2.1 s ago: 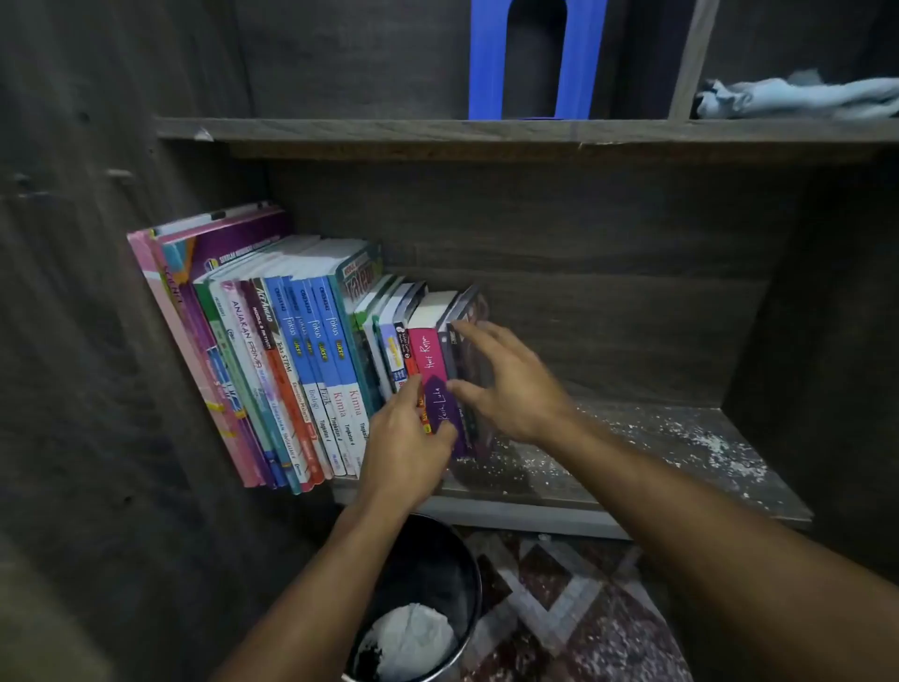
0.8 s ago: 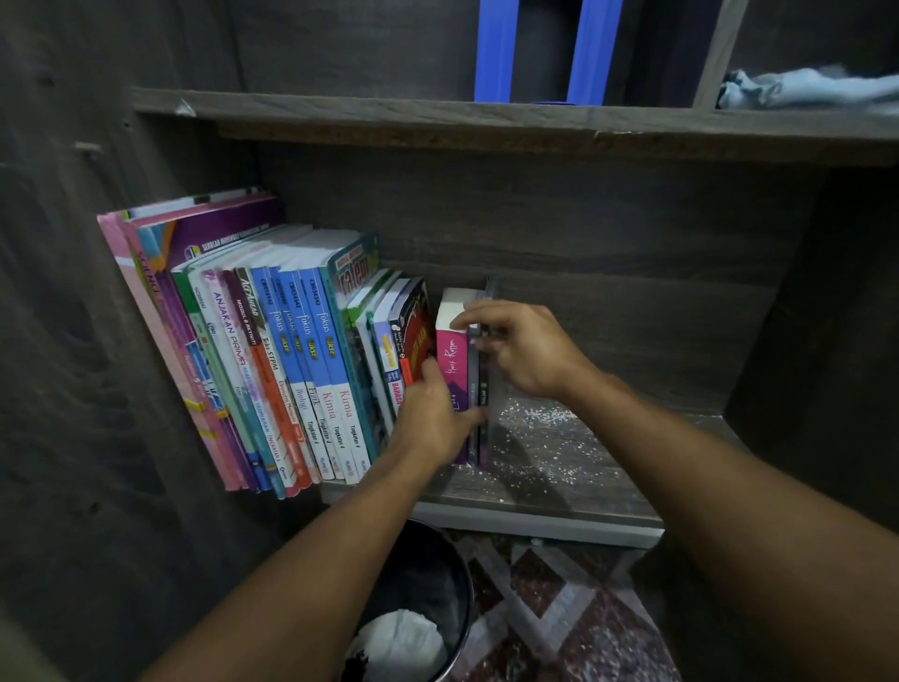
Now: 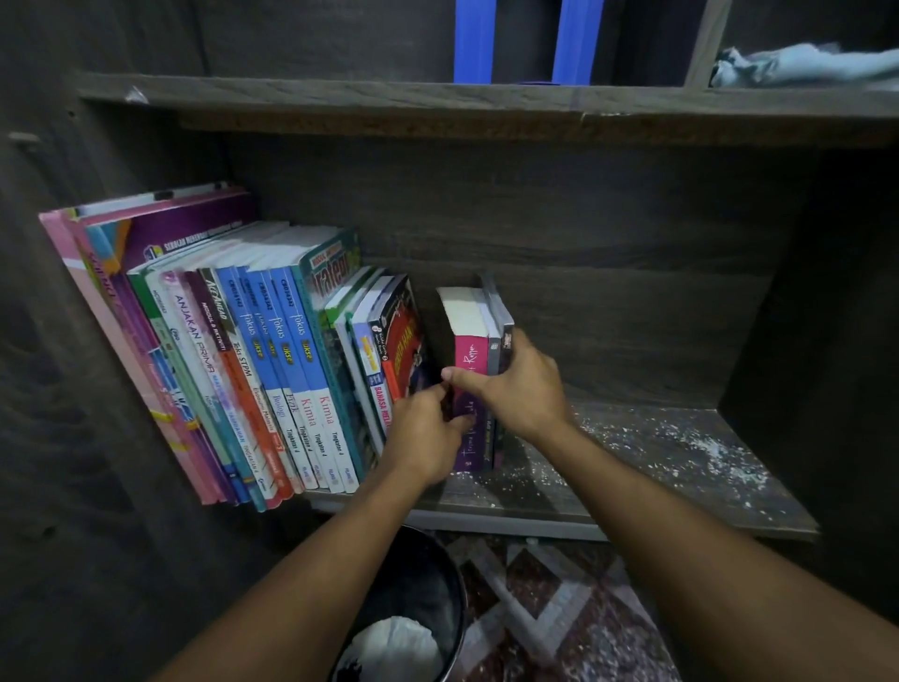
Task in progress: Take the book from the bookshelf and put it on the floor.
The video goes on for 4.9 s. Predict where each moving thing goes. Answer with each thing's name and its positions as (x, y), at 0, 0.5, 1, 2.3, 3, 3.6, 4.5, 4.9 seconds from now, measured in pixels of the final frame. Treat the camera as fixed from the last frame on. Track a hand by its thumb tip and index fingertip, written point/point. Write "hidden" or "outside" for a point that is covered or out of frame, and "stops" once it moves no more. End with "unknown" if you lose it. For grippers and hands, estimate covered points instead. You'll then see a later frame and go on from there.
bunch of pink and purple paperback novels: (479, 371) (481, 360) (482, 369) (512, 410) (571, 488) outside outside outside
left hand: (469, 412)/(462, 387) (533, 413)/(452, 357) (508, 410)/(449, 360) (486, 421)/(465, 369) (523, 455)/(513, 426) (550, 614)/(558, 616) outside outside
right hand: (445, 372)/(482, 338) (485, 338)/(487, 339) (519, 360)/(504, 339) (535, 391)/(527, 365) (588, 420)/(589, 403) (634, 614)/(630, 560) outside/(591, 676) outside

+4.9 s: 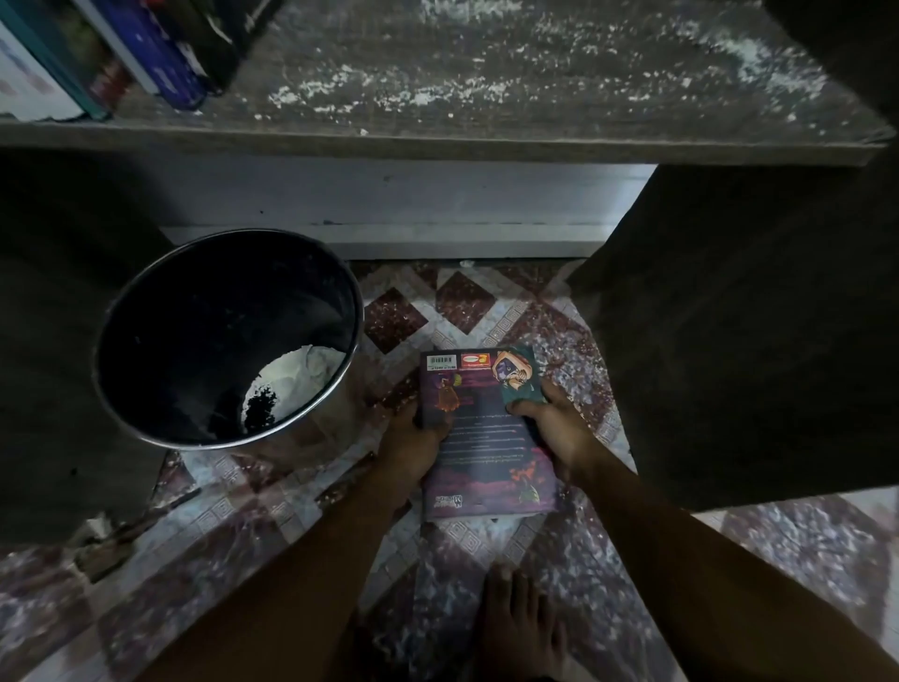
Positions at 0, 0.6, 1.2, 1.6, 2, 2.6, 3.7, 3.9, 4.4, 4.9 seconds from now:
bunch of pink and purple paperback novels: (486, 432) (507, 435) (510, 437) (513, 443) (500, 384) stops
bunch of books with red Cerita Hantu cover: (190, 42) (190, 42) (190, 42) (190, 42) (190, 42) (190, 42) (190, 42) outside outside outside
left hand: (457, 420)/(450, 409) (466, 446)/(463, 414) (474, 443)/(469, 416) (482, 420)/(465, 389) (503, 396)/(470, 305) (417, 213)/outside outside outside outside outside
right hand: (507, 413)/(507, 385) (530, 415)/(530, 397) (528, 420)/(544, 407) (535, 426)/(548, 400) (544, 408)/(561, 318) (501, 305)/outside unknown

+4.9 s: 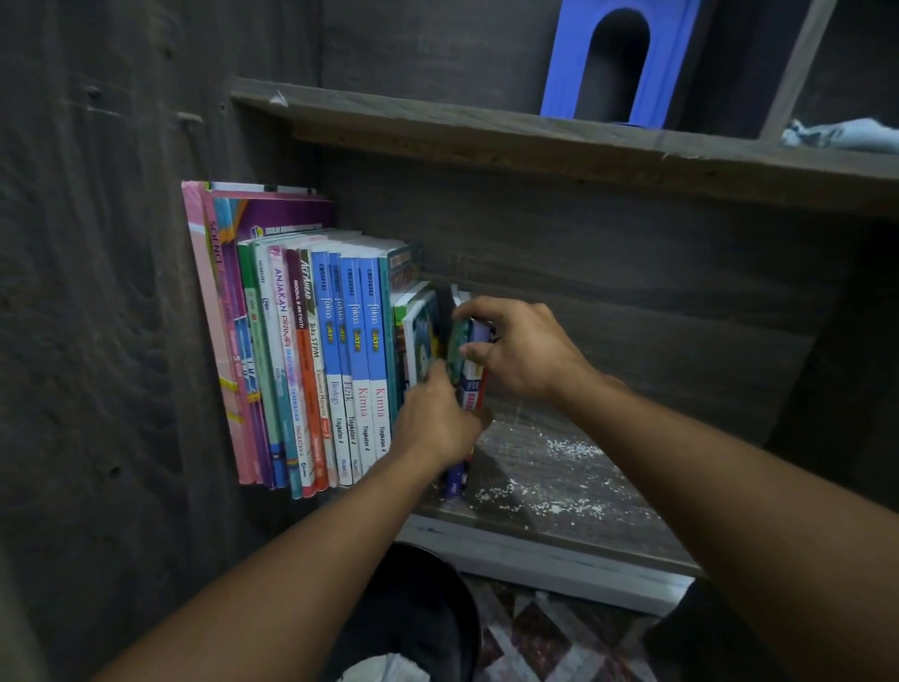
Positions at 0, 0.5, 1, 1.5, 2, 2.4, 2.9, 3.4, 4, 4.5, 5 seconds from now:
bunch of books with red Cerita Hantu cover: (468, 385) (476, 378) (480, 410) (517, 417) (594, 433) (591, 434) (592, 436) (625, 474) outside outside outside
left hand: (486, 406)/(452, 363) (488, 405)/(463, 371) (466, 426)/(463, 390) (494, 420)/(454, 352) (551, 418)/(532, 379) (553, 444)/(539, 383) (538, 442)/(541, 390) (561, 468)/(563, 391) outside/(642, 616) outside outside
right hand: (460, 344)/(451, 310) (505, 368)/(504, 304) (517, 414)/(501, 378) (564, 430)/(562, 398) (637, 450)/(639, 412) (622, 460)/(631, 405) (633, 462)/(647, 408) (673, 489)/(688, 430) outside/(734, 629) outside outside

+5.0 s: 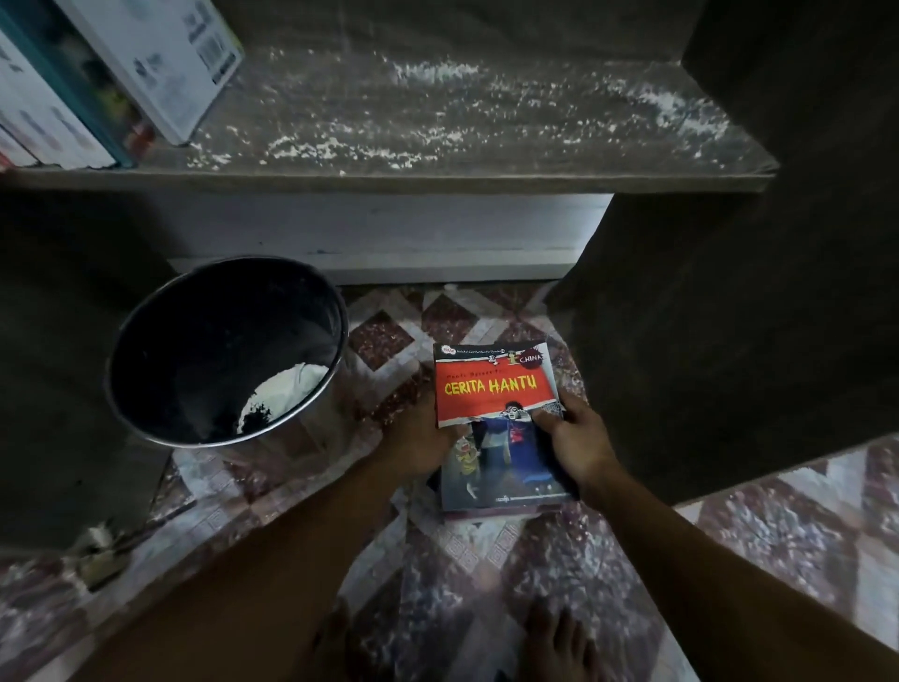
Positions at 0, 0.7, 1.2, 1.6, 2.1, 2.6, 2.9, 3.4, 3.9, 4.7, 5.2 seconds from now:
bunch of books with red Cerita Hantu cover: (499, 426) (499, 434) (495, 437) (500, 449) (481, 537) stops
green and white books with cartoon deer cover: (162, 56) (162, 56) (162, 56) (162, 56) (162, 56) (162, 56) (162, 56) (162, 56) outside outside outside
left hand: (470, 427)/(448, 395) (476, 438)/(467, 417) (463, 441)/(454, 427) (460, 426)/(452, 381) (471, 344)/(465, 215) (227, 22)/outside outside outside outside outside outside
right hand: (530, 417)/(526, 394) (525, 434)/(521, 414) (524, 428)/(531, 425) (534, 422)/(547, 400) (537, 378)/(594, 245) (272, 28)/outside unknown

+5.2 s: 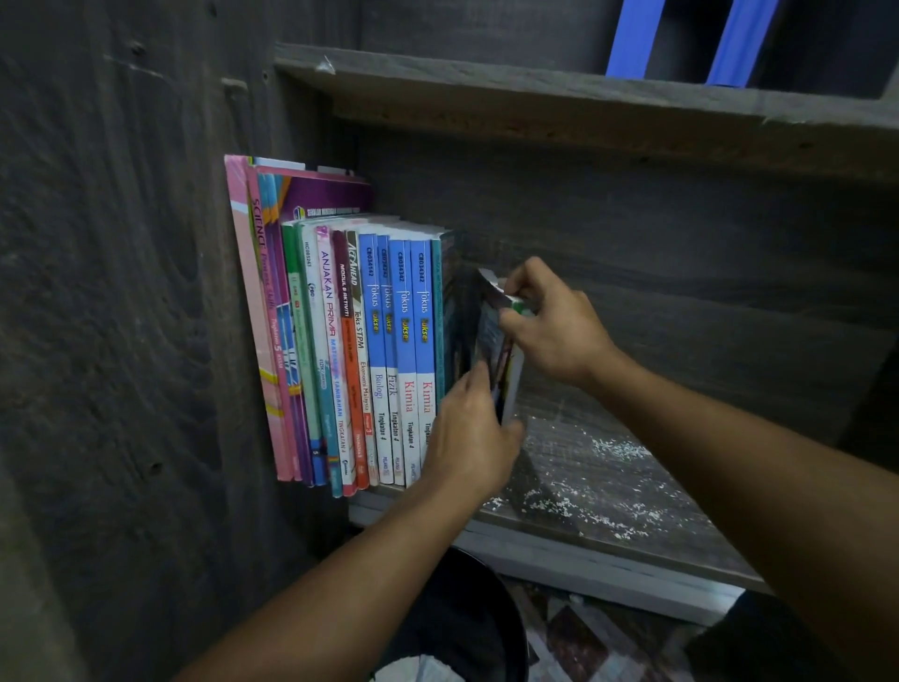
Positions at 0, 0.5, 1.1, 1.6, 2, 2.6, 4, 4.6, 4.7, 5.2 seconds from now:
green and white books with cartoon deer cover: (497, 359) (508, 360) (532, 390) (543, 389) (612, 407) (621, 423) outside outside outside outside
left hand: (521, 413)/(495, 359) (509, 387)/(490, 342) (513, 391)/(492, 360) (513, 382)/(468, 348) (584, 391)/(530, 360) (560, 432)/(552, 407) outside outside outside outside
right hand: (500, 307)/(508, 293) (530, 305)/(527, 299) (561, 401)/(559, 349) (593, 377)/(588, 368) (674, 398)/(677, 389) (667, 457)/(672, 435) outside outside outside outside

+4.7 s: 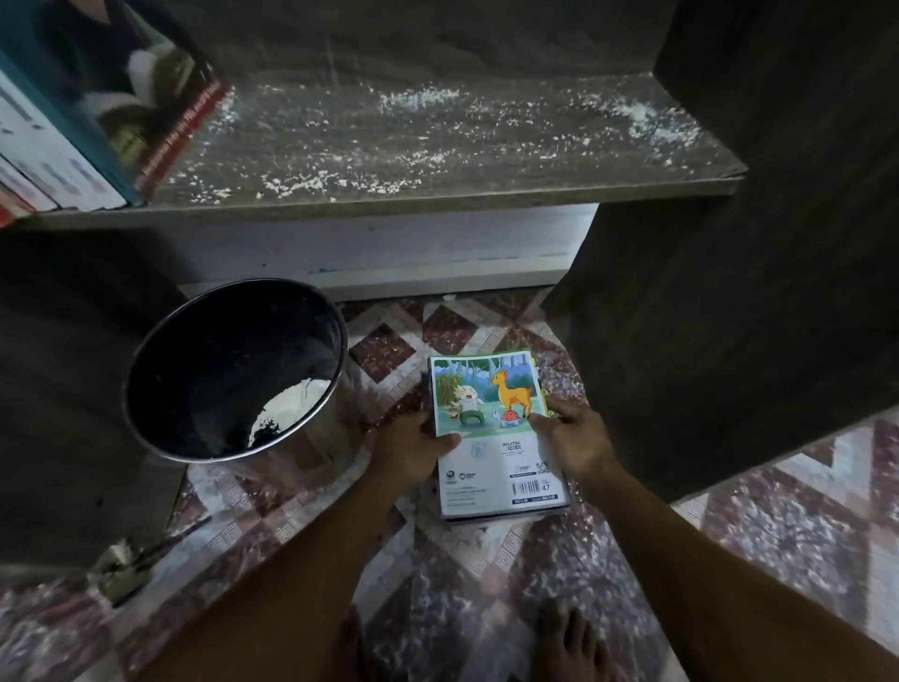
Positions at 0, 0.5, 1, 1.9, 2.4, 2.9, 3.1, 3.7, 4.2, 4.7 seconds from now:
green and white books with cartoon deer cover: (496, 435) (492, 437) (492, 441) (474, 501) (474, 501) hidden hidden hidden hidden hidden
bunch of blue Kimia and teal textbooks: (105, 98) (105, 98) (105, 98) (105, 98) (105, 98) (105, 98) (105, 98) (167, 28) (186, 32) (198, 6)
left hand: (454, 439)/(451, 424) (453, 439)/(440, 432) (454, 439)/(441, 431) (391, 250)/(344, 72) outside outside outside outside outside outside
right hand: (523, 419)/(521, 409) (527, 424)/(529, 418) (525, 427)/(535, 424) (440, 281)/(498, 92) outside outside outside outside outside outside

